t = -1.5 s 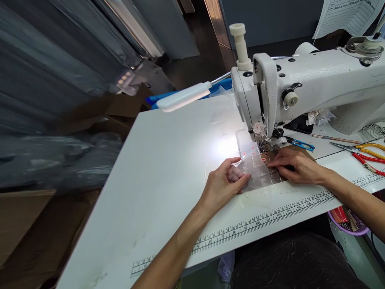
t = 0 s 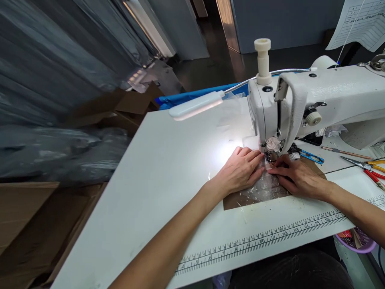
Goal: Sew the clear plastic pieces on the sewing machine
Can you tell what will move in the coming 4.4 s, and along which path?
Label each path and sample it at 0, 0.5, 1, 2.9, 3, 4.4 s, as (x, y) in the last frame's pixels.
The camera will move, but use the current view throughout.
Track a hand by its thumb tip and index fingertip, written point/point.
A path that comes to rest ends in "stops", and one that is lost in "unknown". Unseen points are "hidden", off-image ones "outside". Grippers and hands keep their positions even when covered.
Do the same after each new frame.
right hand: (277, 176)/(266, 174) (278, 177)/(266, 175) (278, 176)/(267, 175) (282, 170)/(269, 168) (282, 170)/(271, 167) (287, 164)/(276, 162)

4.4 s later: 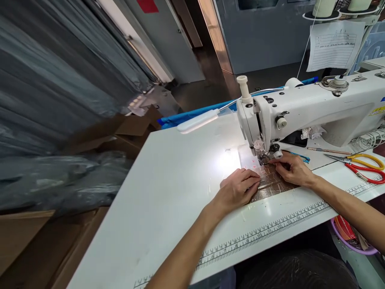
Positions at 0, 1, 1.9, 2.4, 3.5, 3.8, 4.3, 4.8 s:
translucent folded strip: (251, 164) (251, 165) (250, 162) (250, 160) (245, 154) (247, 155) (237, 155) (250, 161)
bundle of white lace and fabric scraps: (312, 132) (312, 132) (312, 132) (312, 132) (312, 132) (312, 132) (312, 132) (310, 145)
left hand: (258, 181)/(261, 182) (261, 180)/(263, 183) (260, 188)/(264, 179) (258, 185)/(263, 173) (258, 183)/(258, 167) (259, 182)/(259, 164) (261, 173)/(255, 163) (253, 184)/(259, 164)
right hand: (276, 164)/(266, 164) (270, 170)/(259, 168) (267, 171)/(260, 169) (268, 172)/(260, 170) (271, 157)/(271, 164) (270, 163)/(267, 166) (274, 161)/(270, 165) (306, 131)/(306, 128)

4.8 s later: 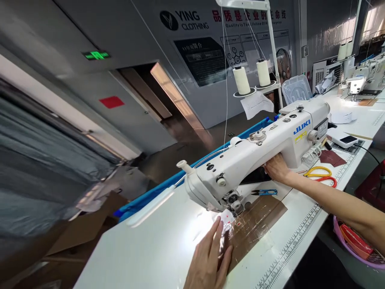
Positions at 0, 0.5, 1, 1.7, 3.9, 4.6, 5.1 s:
bundle of white lace and fabric scraps: (267, 181) (270, 194) (272, 227) (252, 239) outside (244, 262) outside
left hand: (227, 246)/(224, 222) (267, 282)/(257, 253) (269, 264)/(251, 236) (249, 262)/(248, 258) (220, 274)/(218, 255) (216, 279)/(222, 276) outside
right hand: (265, 165)/(266, 162) (280, 204)/(273, 190) (295, 210)/(286, 203) (266, 255)/(255, 214) (253, 268)/(255, 288) (257, 280)/(256, 257) (252, 285)/(250, 262)

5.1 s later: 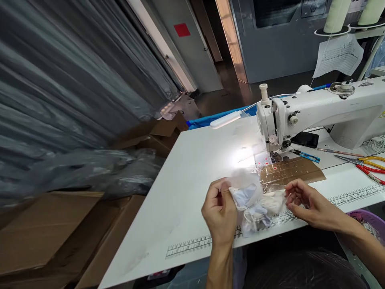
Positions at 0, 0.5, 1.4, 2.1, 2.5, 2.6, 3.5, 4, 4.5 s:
bundle of white lace and fabric scraps: (255, 202) (263, 198) (270, 194) (280, 194) (286, 191) (285, 193) (300, 172) stops
single sheer white sheet: hidden hidden hidden (238, 184) (245, 182) (250, 183) (254, 188) (249, 193) (218, 197)
left hand: (227, 181)/(231, 185) (238, 182)/(242, 182) (250, 187)/(248, 189) (213, 186)/(214, 191) (222, 188)/(214, 183) (250, 189)/(238, 174) (246, 191)/(243, 180) (233, 183)/(235, 185) (196, 180)/(197, 179)
right hand: (287, 207)/(285, 194) (259, 211)/(257, 196) (271, 199)/(273, 192) (261, 193)/(272, 182) (268, 186)/(276, 180) (267, 188)/(276, 182) (309, 161)/(313, 160) (317, 168)/(313, 168) (262, 205)/(255, 204)

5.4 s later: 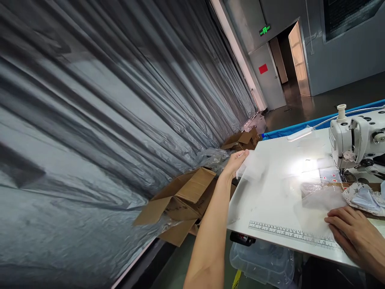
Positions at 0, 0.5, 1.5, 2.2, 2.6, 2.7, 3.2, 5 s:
bundle of white lace and fabric scraps: (366, 198) (366, 198) (366, 198) (366, 198) (366, 198) outside outside (367, 209)
single sheer white sheet: (256, 167) (272, 156) (282, 159) hidden hidden hidden hidden hidden
crumpled sheer white material: (322, 210) (319, 208) (310, 242) outside outside outside outside hidden
left hand: (251, 150)/(251, 157) (267, 148)/(261, 141) (296, 195)/(298, 190) (373, 252)/outside outside outside outside (354, 205)/(357, 208)
right hand: (333, 223)/(324, 222) (332, 221)/(322, 221) (329, 233)/(318, 231) (377, 220)/(365, 244) outside outside outside unknown

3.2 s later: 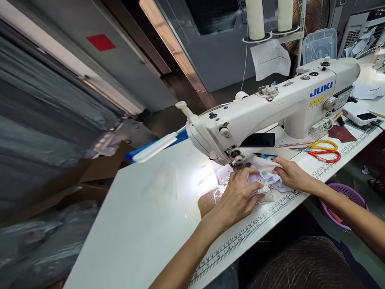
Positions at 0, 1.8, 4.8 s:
bundle of white lace and fabric scraps: (265, 181) (252, 194) (207, 209)
crumpled sheer white material: (271, 166) hidden (221, 195)
left hand: (260, 192)/(262, 190) (239, 201)/(240, 202) (180, 193)/(179, 210)

